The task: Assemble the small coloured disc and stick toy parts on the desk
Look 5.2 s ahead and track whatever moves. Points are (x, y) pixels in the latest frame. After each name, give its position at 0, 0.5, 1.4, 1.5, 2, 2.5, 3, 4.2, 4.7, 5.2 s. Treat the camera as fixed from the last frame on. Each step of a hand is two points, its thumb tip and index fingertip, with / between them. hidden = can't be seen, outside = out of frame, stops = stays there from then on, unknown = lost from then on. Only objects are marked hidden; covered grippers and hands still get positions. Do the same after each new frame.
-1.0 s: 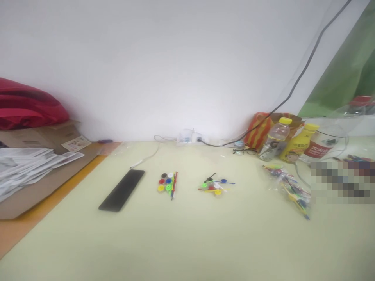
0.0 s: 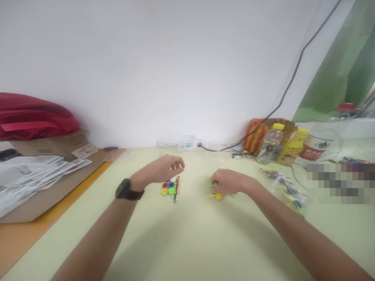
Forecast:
green plastic disc: (212, 186) (194, 168) (192, 172) (192, 172) (191, 174) (185, 179) hidden (185, 180) stops
black plastic disc: (210, 180) (210, 180) hidden hidden hidden (221, 183) (198, 167) (191, 180) stops
yellow plastic disc: (219, 196) (219, 196) (219, 196) (219, 196) (219, 196) (219, 196) (219, 196) hidden (197, 164) (189, 190)
green plastic stick: hidden (198, 175) (196, 173) (196, 172) (195, 171) (208, 183) stops
black plastic stick: (213, 181) (213, 181) hidden hidden hidden (218, 185) (200, 169) hidden (215, 180) (215, 180)
yellow plastic stick: (214, 196) (214, 196) (214, 196) (214, 196) (214, 196) (214, 196) (214, 196) (201, 181) (197, 163) (206, 176)
left hand: (184, 169)/(182, 172) (197, 174)/(192, 170) (196, 168)/(192, 167) (195, 170)/(192, 168) (193, 181)/(187, 180) (189, 182)/(186, 181) (199, 172)/(201, 167) (192, 171)/(192, 174) (196, 174)/(196, 175) (187, 193)/(188, 192)
right hand: (218, 191)/(219, 192) (195, 169)/(193, 165) (193, 168)/(194, 166) (194, 170)/(195, 169) (197, 176)/(194, 175) (227, 186)/(221, 184) (202, 170)/(201, 167) (209, 186)/(208, 184) (199, 169)/(196, 171) (212, 185)/(212, 183)

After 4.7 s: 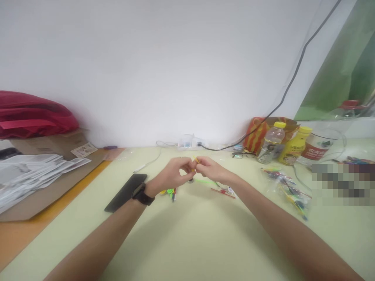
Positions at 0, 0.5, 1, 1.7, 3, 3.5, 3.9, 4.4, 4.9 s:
yellow plastic disc: (195, 162) (187, 189) (183, 184) stops
red plastic disc: (223, 190) (223, 190) (223, 190) (200, 165) (196, 162) (195, 187) (192, 186) (189, 185) (189, 185)
white plastic disc: (232, 190) (232, 190) (232, 190) (232, 190) (232, 190) (232, 190) (232, 190) (236, 187) (208, 169)
yellow plastic stick: (196, 162) (205, 175) hidden hidden hidden hidden (208, 180) stops
red plastic stick: (223, 193) (223, 193) (223, 193) (201, 166) (197, 166) (206, 171) (208, 180) stops
white plastic stick: hidden hidden hidden (237, 193) (237, 193) (237, 193) (237, 193) (240, 188) (209, 171)
left hand: (195, 173)/(194, 174) (186, 193)/(186, 191) (184, 185)/(182, 181) (193, 170)/(195, 167) (198, 169)/(199, 166) (195, 191)/(197, 191) (193, 187)/(194, 183) (192, 178)/(192, 174) (200, 174)/(202, 167)
right hand: (198, 168)/(195, 170) (212, 185)/(212, 183) (230, 190)/(224, 188) (201, 167)/(200, 160) (197, 168)/(195, 163) (208, 176)/(201, 174) (231, 181)/(231, 179) (234, 183)/(235, 181) (203, 164)/(208, 167)

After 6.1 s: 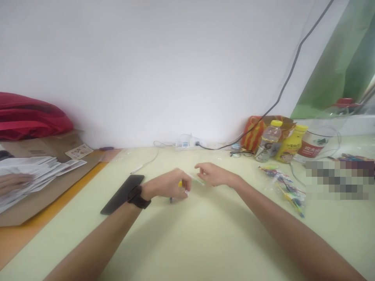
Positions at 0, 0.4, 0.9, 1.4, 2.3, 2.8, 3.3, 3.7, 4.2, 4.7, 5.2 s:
blue plastic disc: (235, 183) (235, 183) (233, 185) (215, 169) (193, 198) (190, 196) (188, 192) (186, 190) stops
black plastic stick: (211, 179) (211, 179) (211, 179) (211, 179) hidden hidden (204, 190) (204, 190) (208, 192) stops
yellow plastic stick: (206, 179) (206, 179) (206, 179) (206, 179) hidden hidden (199, 189) stops
red plastic stick: (206, 180) (206, 180) (206, 180) (206, 180) hidden hidden hidden hidden (203, 193) stops
blue plastic stick: (236, 183) (236, 183) (234, 184) (216, 169) (202, 193) (199, 191) (197, 189) (197, 189) (194, 189) (194, 191) (195, 188)
left hand: (186, 195)/(187, 195) (180, 197)/(182, 195) (182, 193)/(186, 184) (192, 181)/(192, 171) (191, 203)/(196, 202) (192, 202)/(193, 194) (195, 190)/(196, 187) (199, 197)/(196, 192) (203, 198)/(196, 192) (193, 197)/(198, 193) (200, 193)/(199, 189)
right hand: (199, 176)/(195, 173) (218, 164)/(220, 168) (236, 186)/(233, 184) (218, 172)/(217, 171) (196, 189)/(198, 177) (201, 181)/(199, 179) (199, 181)/(195, 177) (198, 180)/(194, 172) (200, 182)/(195, 178) (200, 181)/(193, 171) (201, 178)/(194, 176)

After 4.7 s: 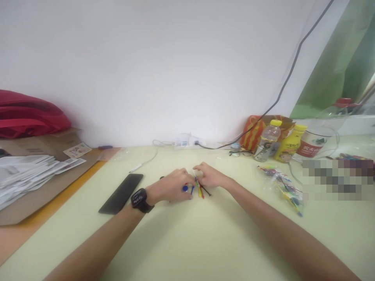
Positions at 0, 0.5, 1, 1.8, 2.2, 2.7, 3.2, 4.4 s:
green plastic stick: hidden hidden (196, 188) (194, 189) (191, 190) (186, 192) stops
black plastic stick: (206, 190) (209, 190) (209, 190) (200, 191) (193, 193) stops
yellow plastic stick: (199, 190) (199, 191) (198, 191) hidden hidden (189, 191) stops
red plastic stick: (202, 192) (202, 191) (202, 189) (196, 190) (191, 193) stops
clear plastic parts bag: (288, 191) (288, 191) (288, 191) (288, 191) (288, 191) (288, 191) (286, 190) (218, 173)
left hand: (192, 196)/(196, 192) (198, 192)/(197, 188) (200, 192)/(201, 190) (183, 174)/(189, 173) (183, 179)/(187, 181) (178, 169)/(180, 166) (195, 196)/(203, 193) (211, 172)/(207, 176)
right hand: (199, 180)/(192, 170) (200, 177)/(193, 175) (203, 187)/(199, 180) (199, 183)/(193, 177) (191, 185)/(185, 181) (203, 185)/(201, 180) (301, 200)/(295, 196) (230, 168)/(228, 171)

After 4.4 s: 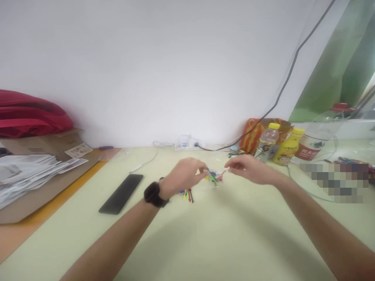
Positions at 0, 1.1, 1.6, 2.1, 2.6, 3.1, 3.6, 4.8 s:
clear plastic parts bag: (216, 174) (209, 165) (212, 162) (225, 139) hidden hidden hidden hidden
yellow disc and stick toy: hidden hidden hidden (196, 182) (196, 182) (196, 182) (196, 182) (194, 196)
left hand: (210, 174)/(206, 178) (205, 164)/(201, 164) (203, 161)/(201, 156) (197, 164)/(196, 162) (195, 186)/(194, 175) (192, 192)/(191, 179) (192, 193)/(196, 176) (190, 177)/(189, 175)
right hand: (229, 170)/(227, 173) (216, 159)/(214, 159) (216, 154)/(217, 157) (238, 137)/(235, 133) (218, 150)/(219, 149) (196, 177)/(196, 175) (203, 176)/(198, 176) (200, 199)/(198, 195)

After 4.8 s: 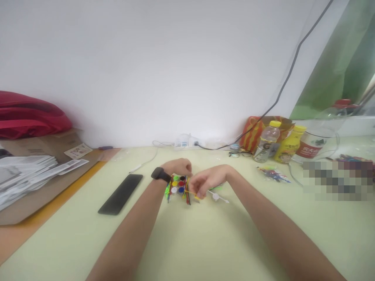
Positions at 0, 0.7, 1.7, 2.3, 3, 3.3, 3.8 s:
yellow disc and stick toy: (195, 196) (203, 171) (204, 182) (209, 185) (196, 180) hidden hidden
white disc and stick toy: (216, 196) (216, 196) (216, 196) (219, 184) (207, 180) (207, 179) (205, 182)
green disc and stick toy: (216, 188) (223, 175) hidden hidden hidden hidden hidden
left hand: (191, 176)/(189, 174) (197, 172)/(196, 170) (202, 185)/(201, 184) (202, 186)/(208, 184) (208, 184)/(210, 180) (207, 186)/(206, 186) (205, 183)/(204, 185)
right hand: (201, 199)/(198, 195) (207, 175)/(205, 174) (209, 185)/(208, 183) (218, 179)/(221, 182) (208, 181)/(209, 178) (210, 182)/(207, 180) (212, 186)/(212, 189)

